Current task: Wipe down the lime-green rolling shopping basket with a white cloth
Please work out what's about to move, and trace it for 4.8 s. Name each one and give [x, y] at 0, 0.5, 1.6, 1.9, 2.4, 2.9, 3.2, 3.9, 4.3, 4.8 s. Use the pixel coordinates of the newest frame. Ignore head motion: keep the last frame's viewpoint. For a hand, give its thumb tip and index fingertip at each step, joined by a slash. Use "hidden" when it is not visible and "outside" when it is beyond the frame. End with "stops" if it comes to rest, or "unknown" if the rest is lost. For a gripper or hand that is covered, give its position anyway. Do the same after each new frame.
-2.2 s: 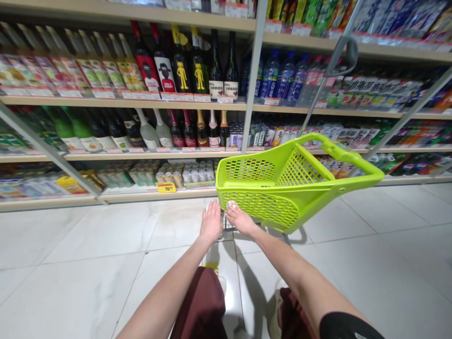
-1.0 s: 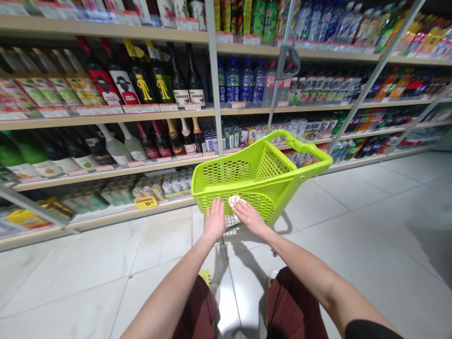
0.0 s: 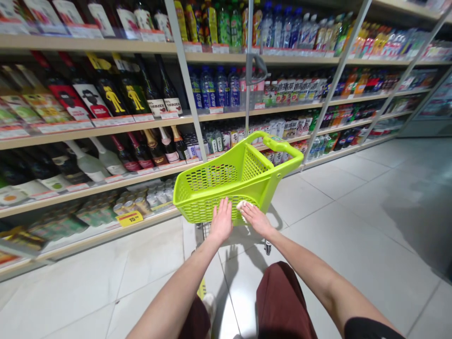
lime-green rolling shopping basket: [233, 181] [233, 181] [229, 184] [227, 192] [229, 192] [231, 190] [232, 190] [233, 191] [232, 191] [238, 188]
white cloth: [242, 206] [253, 200] [250, 174] [263, 173] [269, 176] [266, 173] [251, 190] [260, 181] [265, 176] [208, 206]
left hand: [229, 221]/[231, 202] [239, 219]/[243, 200] [219, 210]/[221, 193] [214, 222]/[217, 201] [211, 225]/[214, 205] [215, 224]/[218, 204] [218, 223]/[219, 204] [214, 227]/[215, 207] [213, 230]/[216, 209] [224, 225]/[222, 202]
right hand: [247, 215]/[239, 210] [262, 209]/[253, 202] [253, 188]/[245, 183] [268, 174]/[262, 167] [270, 180]/[265, 177] [267, 172]/[268, 172] [250, 192]/[253, 189] unknown

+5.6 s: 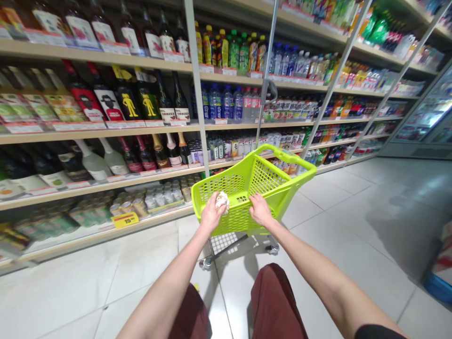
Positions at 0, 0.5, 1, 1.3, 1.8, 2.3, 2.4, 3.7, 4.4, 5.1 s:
lime-green rolling shopping basket: [247, 192] [249, 195] [250, 196] [248, 196] [237, 199] [230, 199] [230, 198] [239, 194] stops
white cloth: [222, 200] [219, 210] [214, 214] [206, 219] [224, 232] [235, 234] [230, 234] [235, 228] [254, 213] [268, 220]
left hand: [224, 205]/[219, 194] [217, 205]/[215, 203] [213, 219]/[214, 212] [205, 223]/[205, 217] [222, 241]/[223, 230] [233, 240]/[235, 233] [227, 240]/[231, 233] [229, 232]/[236, 225] [236, 228]/[237, 219] [229, 233]/[234, 224]
right hand: [252, 207]/[248, 198] [250, 215]/[244, 204] [254, 216]/[246, 204] [253, 217]/[246, 205] [254, 207]/[252, 199] [252, 206]/[257, 194] [253, 203]/[257, 192] [254, 237]/[251, 224] [258, 226]/[252, 210] [264, 225]/[260, 222]

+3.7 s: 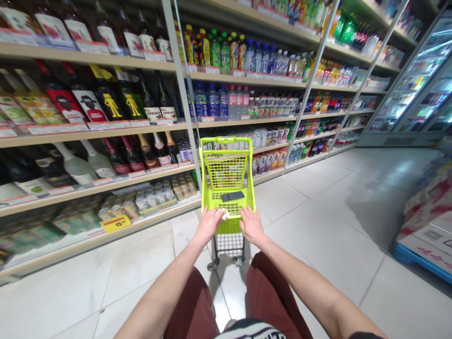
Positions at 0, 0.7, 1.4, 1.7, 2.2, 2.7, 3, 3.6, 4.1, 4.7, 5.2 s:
white cloth: [225, 215] [241, 200] [254, 205] [231, 210] [247, 202] [247, 214] [239, 213] [250, 202] [228, 213] [246, 211] [246, 210]
right hand: [242, 221]/[239, 210] [245, 211]/[239, 198] [251, 210]/[248, 208] [235, 217]/[227, 211] [250, 207]/[248, 199] [248, 217]/[245, 206] [236, 218]/[229, 210] [253, 206]/[254, 195] [231, 214]/[227, 205] [246, 213]/[244, 205] [251, 215]/[243, 207]

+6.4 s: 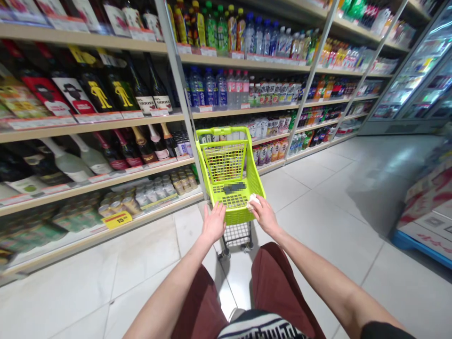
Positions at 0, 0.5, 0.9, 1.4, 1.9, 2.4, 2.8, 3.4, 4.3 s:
lime-green rolling shopping basket: [229, 175] [229, 177] [229, 179] [230, 182] stops
white cloth: [252, 201] [247, 203] [236, 208] [237, 211] [237, 217] [250, 217] [242, 218] [235, 219] [235, 217]
left hand: [224, 222]/[227, 206] [225, 224]/[228, 208] [223, 225]/[226, 209] [225, 229]/[228, 213] [234, 229]/[235, 210] [248, 220]/[251, 213] [238, 224]/[242, 212] [233, 221]/[236, 212] [231, 223]/[236, 214]
right hand: [252, 209]/[249, 203] [250, 212]/[244, 207] [240, 219]/[231, 212] [241, 222]/[232, 216] [240, 225]/[233, 212] [254, 224]/[252, 207] [253, 226]/[250, 207] [253, 227]/[248, 208] [252, 228]/[247, 209]

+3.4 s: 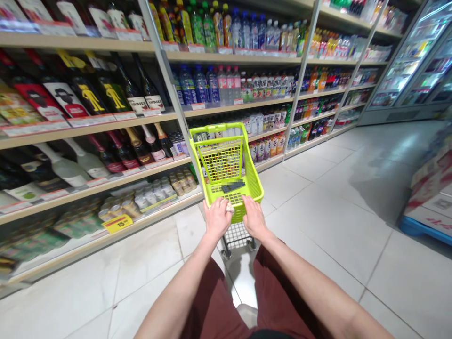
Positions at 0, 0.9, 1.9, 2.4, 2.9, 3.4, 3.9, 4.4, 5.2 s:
white cloth: [230, 208] [230, 207] [220, 206] [242, 200] [248, 199] [256, 197] [255, 198] [257, 198] [245, 204]
left hand: [228, 210]/[230, 202] [226, 213]/[231, 204] [224, 219]/[220, 198] [225, 211]/[225, 206] [224, 209]/[226, 208] [225, 210]/[226, 209] [225, 210]/[226, 208] [225, 211]/[226, 211] [230, 211]/[230, 214]
right hand: [248, 216]/[242, 197] [248, 217]/[241, 198] [223, 212]/[219, 205] [244, 208]/[236, 200] [252, 207]/[244, 200] [260, 205]/[252, 198] [261, 203]/[254, 195] [260, 203]/[252, 196] [252, 212]/[242, 204]

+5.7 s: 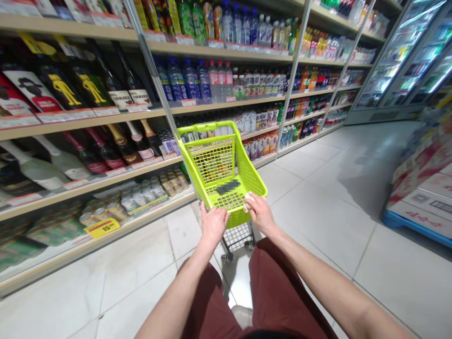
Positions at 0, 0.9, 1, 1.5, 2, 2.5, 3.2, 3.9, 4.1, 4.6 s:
white cloth: [248, 202] [255, 196] [258, 194] [249, 197] [234, 202] [248, 195] [253, 201] [254, 197] [256, 195] [250, 185]
left hand: [228, 213]/[227, 217] [227, 213]/[226, 216] [228, 213]/[226, 216] [225, 212]/[224, 212] [223, 207]/[223, 208] [221, 205]/[219, 210] [237, 202]/[234, 195] [236, 197]/[239, 191] [234, 194]/[236, 187] [235, 192]/[235, 183]
right hand: [254, 208]/[244, 201] [259, 202]/[251, 195] [262, 201]/[254, 193] [253, 204]/[245, 199] [241, 211]/[232, 204] [254, 200]/[245, 193] [257, 207]/[249, 198] [258, 204]/[252, 192] [260, 203]/[253, 190] [254, 194]/[248, 181]

